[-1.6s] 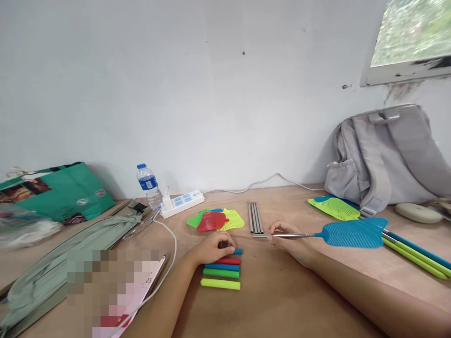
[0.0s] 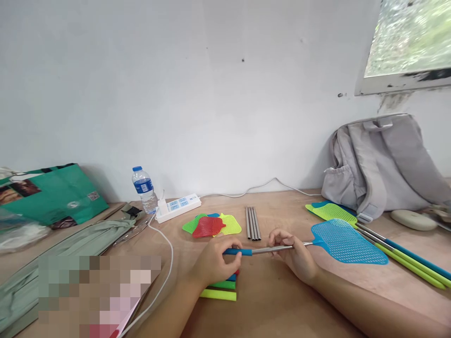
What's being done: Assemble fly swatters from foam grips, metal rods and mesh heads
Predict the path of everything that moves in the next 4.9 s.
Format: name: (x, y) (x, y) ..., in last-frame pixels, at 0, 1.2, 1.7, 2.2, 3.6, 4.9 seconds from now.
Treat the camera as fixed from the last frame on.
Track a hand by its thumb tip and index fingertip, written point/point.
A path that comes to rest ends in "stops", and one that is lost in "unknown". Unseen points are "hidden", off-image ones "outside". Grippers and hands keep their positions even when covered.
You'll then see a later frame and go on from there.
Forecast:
blue mesh swatter head: (346, 242) (396, 298) (345, 232) (334, 184) (340, 216) (340, 216)
metal rod: (278, 249) (334, 309) (307, 260) (358, 230) (376, 245) (376, 245)
blue foam grip: (234, 252) (292, 311) (282, 290) (390, 290) (423, 287) (423, 287)
yellow-green foam grip: (218, 295) (218, 295) (218, 295) (218, 295) (218, 295) (243, 316)
metal rod: (256, 223) (256, 223) (256, 223) (256, 223) (257, 223) (276, 258)
left hand: (239, 254)/(243, 252) (311, 323)/(295, 321) (280, 297)/(287, 287) (213, 257)/(214, 252) (215, 273)/(229, 264) (251, 318)/(250, 317)
right hand: (282, 240)/(274, 244) (316, 294)/(295, 296) (274, 264)/(276, 275) (349, 249)/(353, 246) (269, 245)/(260, 237) (282, 284)/(272, 287)

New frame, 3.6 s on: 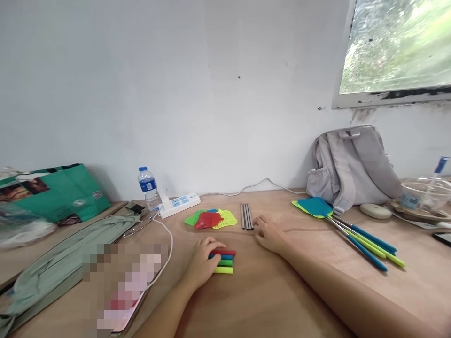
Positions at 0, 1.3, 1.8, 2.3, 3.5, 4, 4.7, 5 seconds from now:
yellow-green foam grip: (221, 270) (239, 284) (242, 293) (242, 292) (243, 271) (266, 289) (256, 279) (259, 283)
metal rod: (251, 216) (266, 242) (275, 261) (268, 281) (268, 269) (287, 283) (277, 275) (278, 277)
left hand: (215, 256)/(227, 250) (246, 287)/(245, 287) (239, 304)/(243, 296) (240, 301)/(243, 295) (244, 276)/(248, 272) (268, 297)/(265, 298) (255, 284)/(258, 278) (260, 289)/(260, 284)
right hand: (261, 235)/(254, 228) (270, 263)/(263, 266) (281, 272)/(273, 273) (277, 282)/(270, 282) (278, 272)/(270, 268) (288, 292)/(275, 281) (283, 282)/(276, 278) (279, 280)/(281, 285)

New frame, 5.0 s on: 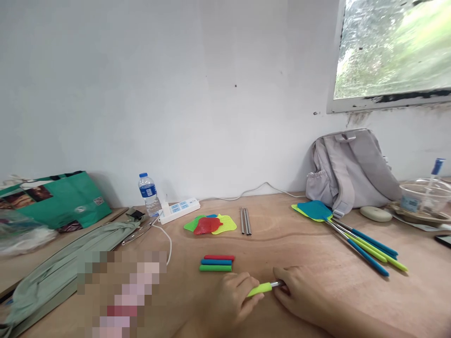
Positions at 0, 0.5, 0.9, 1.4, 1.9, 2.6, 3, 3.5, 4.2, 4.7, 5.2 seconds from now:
yellow-green foam grip: (257, 290) (269, 294) (286, 281) (317, 257) (316, 248) (317, 242) (317, 243) (317, 245) (319, 245) (319, 244) (317, 249)
metal rod: (278, 284) (280, 281) (282, 279) (284, 276) (284, 270) (283, 232) (286, 231) (285, 233) (284, 232) (285, 235) (288, 247)
yellow-green mesh swatter head: (225, 223) (225, 223) (225, 223) (224, 224) (225, 219) (235, 210) (248, 222) (249, 224) (247, 223) (247, 222) (252, 239)
left hand: (259, 296)/(259, 291) (273, 306)/(273, 298) (224, 223)/(233, 218) (223, 235)/(221, 224) (223, 224)/(223, 227) (226, 208)/(226, 218) (241, 213)/(239, 224) (241, 216)/(241, 225) (238, 216)/(239, 223) (249, 226)/(248, 225) (257, 249)/(256, 247)
right hand: (279, 287)/(281, 292) (276, 297)/(278, 302) (280, 280)/(293, 285) (297, 253)/(295, 271) (297, 245)/(295, 262) (313, 234)/(305, 235) (313, 238)/(307, 234) (312, 239)/(305, 236) (310, 239)/(305, 236) (309, 239)/(305, 238) (304, 242)/(304, 250)

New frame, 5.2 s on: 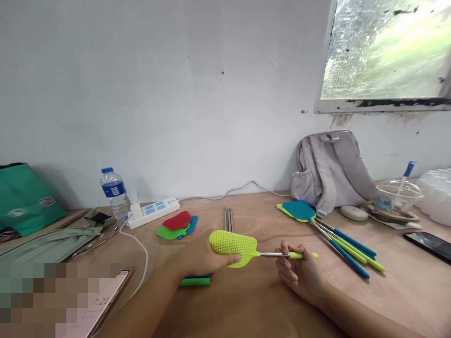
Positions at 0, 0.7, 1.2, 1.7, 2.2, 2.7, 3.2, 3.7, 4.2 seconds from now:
yellow-green foam grip: (303, 255) (296, 238) (311, 238) (330, 246) (351, 254) (351, 254) hidden hidden hidden
metal rod: (273, 254) (264, 236) (283, 219) (319, 224) (319, 231) (319, 231) hidden hidden hidden
yellow-green mesh swatter head: (233, 248) (217, 234) (249, 199) (293, 209) stops
red foam grip: (197, 269) (197, 269) (197, 269) (197, 269) (197, 269) (202, 269) (205, 263) (229, 251) (243, 254)
metal rod: (232, 220) (232, 220) (232, 220) (232, 220) (229, 224) (238, 230) (273, 245) (274, 253) (274, 262)
left hand: (239, 260)/(238, 256) (224, 240)/(227, 244) (212, 223)/(211, 214) (180, 261)/(194, 253) (180, 271)/(193, 270) (190, 275)/(205, 271) (197, 269)/(204, 265) (227, 254)/(230, 256) (242, 257)/(251, 256)
right hand: (289, 247)/(289, 256) (293, 238)/(296, 236) (297, 236)/(291, 231) (309, 225)/(306, 220) (238, 246)/(233, 239) (246, 242)/(250, 238) (258, 250)/(264, 246) (271, 244)/(263, 245) (266, 246)/(254, 247)

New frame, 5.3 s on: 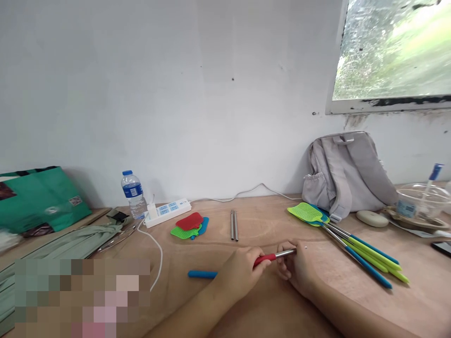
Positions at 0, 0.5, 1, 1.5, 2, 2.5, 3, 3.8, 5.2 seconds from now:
red foam grip: (261, 260) (267, 263) (259, 250) (265, 238) (264, 236) (264, 237) (266, 238) (266, 263) (286, 253)
metal rod: (287, 253) (290, 256) (290, 250) (297, 248) (297, 248) (297, 248) (299, 248) (280, 231) (256, 241)
red mesh swatter head: (190, 222) (190, 222) (190, 222) (190, 222) (190, 222) (190, 222) (190, 222) (194, 217) (204, 233)
green foam grip: hidden hidden hidden hidden (240, 285) (210, 252) (199, 269) stops
left hand: (268, 263)/(266, 267) (272, 268)/(269, 268) (264, 252)/(261, 243) unknown
right hand: (281, 242)/(281, 260) (283, 248)/(289, 267) (274, 244)/(283, 265) (279, 240)/(286, 254) (279, 238)/(286, 252) (280, 239)/(286, 252) (281, 239)/(289, 253) (270, 242)/(270, 245) (273, 249)/(263, 248)

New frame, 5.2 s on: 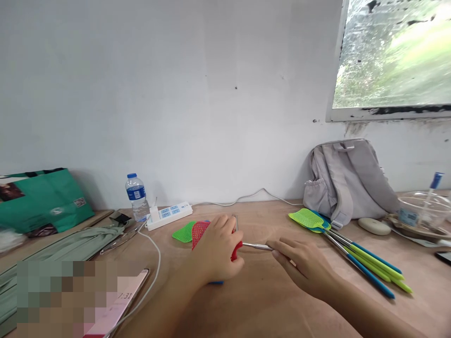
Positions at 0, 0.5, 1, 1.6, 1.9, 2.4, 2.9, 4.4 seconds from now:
red foam grip: (288, 258) (284, 262) (319, 271) (353, 279) (368, 283) (358, 272) stops
metal rod: (257, 246) (262, 256) (260, 269) (304, 227) (322, 241) (323, 245) stops
red mesh swatter head: (206, 237) (214, 246) (212, 247) (274, 206) (299, 222) stops
green foam grip: (202, 271) (202, 271) (202, 271) (202, 271) (202, 271) (202, 271) (202, 274) (211, 248)
metal rod: (237, 230) (237, 230) (237, 230) (237, 230) (237, 230) (237, 230) (238, 231) (262, 246)
left hand: (235, 255)/(233, 254) (250, 257)/(244, 252) (253, 268)/(244, 261) (214, 216)/(219, 201) (209, 214)/(209, 201) (202, 251)/(210, 252) (195, 287)/(209, 277) (215, 256)/(220, 255)
right hand: (275, 255)/(264, 253) (270, 260)/(270, 266) (267, 268)/(276, 288) (314, 239)/(315, 242) (329, 250)/(330, 250) (289, 260)/(282, 261) (242, 246)/(240, 246) (255, 235)/(249, 244)

